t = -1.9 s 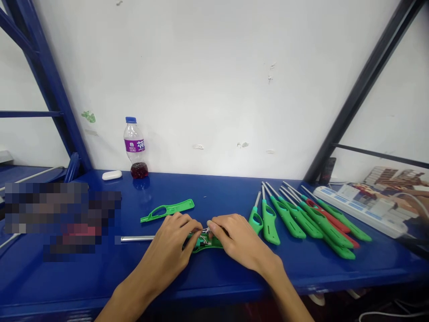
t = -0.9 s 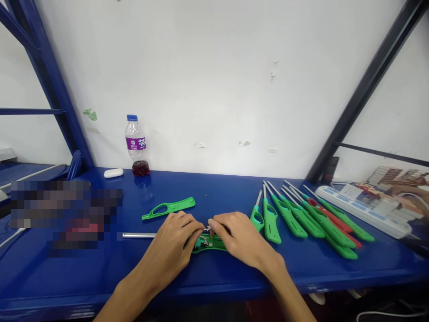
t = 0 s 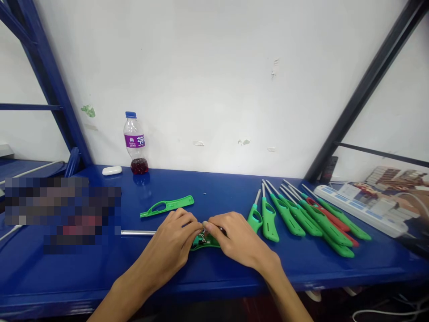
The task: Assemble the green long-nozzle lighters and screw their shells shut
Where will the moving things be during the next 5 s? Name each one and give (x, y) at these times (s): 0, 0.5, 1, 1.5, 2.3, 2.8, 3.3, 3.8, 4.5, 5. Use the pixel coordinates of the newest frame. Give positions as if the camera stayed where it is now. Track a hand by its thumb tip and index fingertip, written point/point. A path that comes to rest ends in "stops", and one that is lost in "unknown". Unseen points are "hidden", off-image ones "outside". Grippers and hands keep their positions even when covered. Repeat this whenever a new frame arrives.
left hand: (197, 227)/(203, 237) (197, 227)/(203, 236) (190, 229)/(200, 237) (192, 226)/(199, 237) (197, 224)/(201, 230) (195, 224)/(201, 230) (195, 223)/(201, 227) (196, 222)/(200, 228) (196, 222)/(201, 228) (183, 216)/(195, 210)
right hand: (205, 222)/(220, 240) (206, 222)/(217, 241) (205, 222)/(214, 241) (204, 222)/(209, 240) (207, 219)/(213, 235) (205, 221)/(211, 236) (206, 219)/(211, 233) (204, 219)/(210, 234) (206, 220)/(211, 236) (209, 217)/(215, 234)

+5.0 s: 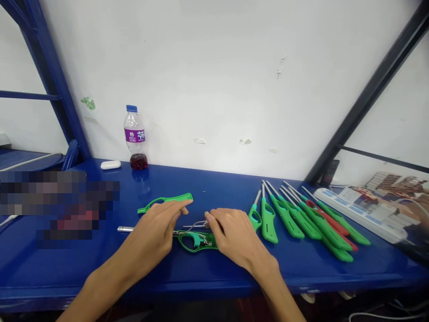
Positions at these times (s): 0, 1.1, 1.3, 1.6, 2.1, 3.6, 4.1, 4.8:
green lighter shell half: (168, 199) (168, 199) (168, 199) (168, 199) (168, 199) (168, 199) (170, 202) (204, 216)
left hand: (181, 213)/(194, 207) (196, 246)/(201, 240) (196, 245)/(200, 240) (198, 249)/(199, 246) (196, 249)/(202, 245) (173, 215)/(183, 210) (155, 205)/(161, 205) (181, 217)/(189, 213)
right hand: (208, 214)/(214, 232) (216, 234)/(211, 234) (220, 234)/(211, 236) (220, 238)/(210, 241) (233, 244)/(211, 241) (238, 212)/(229, 211) (237, 212)/(224, 200) (222, 222)/(214, 216)

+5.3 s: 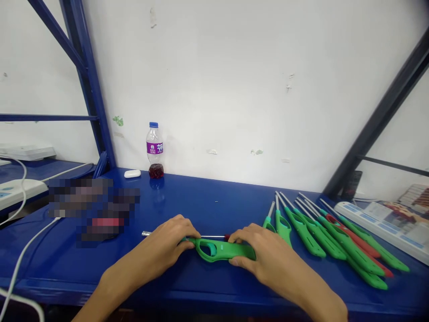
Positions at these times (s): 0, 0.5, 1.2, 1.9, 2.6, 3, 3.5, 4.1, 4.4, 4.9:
green long-nozzle lighter body: (207, 250) (209, 250) (209, 250) (216, 236) (219, 234) (218, 240) (219, 243) (205, 235) (201, 230) (208, 232)
green lighter shell half: (223, 250) (222, 251) (222, 251) (228, 232) (236, 231) (232, 236) (237, 238) (211, 232) (208, 225) (222, 228)
left hand: (192, 240)/(202, 241) (194, 241)/(201, 243) (189, 239)/(200, 248) (195, 229)/(212, 227) (203, 227)/(215, 223) (201, 233)/(209, 239) (202, 233)/(214, 232) (195, 236)/(205, 230) (191, 227)/(200, 229) (206, 235)/(215, 217)
right hand: (233, 259)/(228, 245) (231, 260)/(229, 248) (231, 261)/(228, 248) (222, 233)/(228, 246) (229, 232)/(235, 247) (225, 234)/(229, 247) (222, 233)/(230, 256) (220, 243)/(213, 228) (226, 236)/(215, 225) (225, 237)/(212, 229)

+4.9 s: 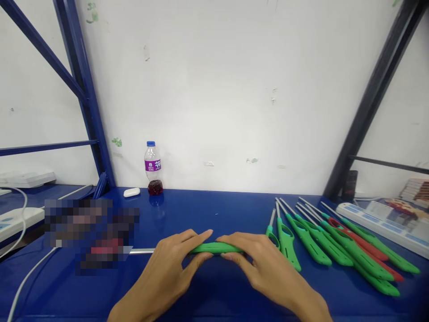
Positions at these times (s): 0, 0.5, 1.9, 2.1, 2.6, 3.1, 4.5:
green long-nozzle lighter body: (209, 249) (209, 247) (180, 224) (180, 230) (189, 246) (202, 261) (205, 255)
green lighter shell half: (217, 246) (218, 244) (194, 215) (195, 222) (202, 241) (215, 256) (218, 252)
tiny screw: (217, 214) (217, 214) (217, 214) (219, 213) (224, 213) (252, 222) (236, 242)
left hand: (207, 252)/(215, 232) (208, 248)/(217, 244) (187, 226)/(186, 207) (186, 231)/(188, 214) (191, 251)/(199, 236) (203, 268)/(212, 252) (203, 259)/(214, 242)
right hand: (225, 252)/(213, 245) (227, 249)/(219, 245) (224, 210)/(222, 207) (215, 213)/(215, 208) (220, 213)/(221, 213) (257, 222)/(250, 225) (236, 236)/(235, 246)

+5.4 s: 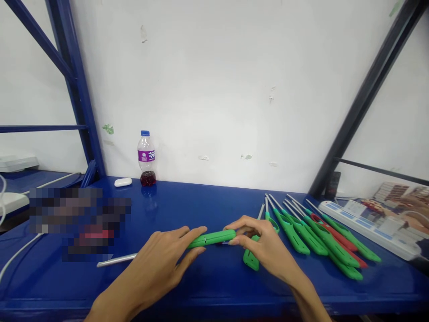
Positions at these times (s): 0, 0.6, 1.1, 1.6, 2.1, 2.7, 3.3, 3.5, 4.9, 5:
green long-nozzle lighter body: (198, 241) (201, 237) (206, 238) (206, 238) (195, 235) (206, 256) stops
green lighter shell half: (210, 236) (211, 233) (215, 235) (214, 234) (205, 233) (214, 254) stops
small screwdriver with red and clear handle: (217, 241) (217, 241) (221, 241) (224, 240) (228, 239) (252, 223) (242, 223) stops
left hand: (199, 249)/(206, 230) (196, 241)/(207, 228) (201, 243)/(213, 227) (199, 243)/(213, 225) (197, 240)/(204, 229) (203, 258)/(211, 255) stops
right hand: (227, 237)/(224, 234) (229, 238)/(226, 233) (226, 243)/(225, 234) (227, 245)/(223, 219) (227, 236)/(231, 236) (255, 209)/(246, 200) (244, 213)/(234, 206) (242, 214)/(232, 207) (246, 211)/(234, 205) (246, 211)/(234, 203)

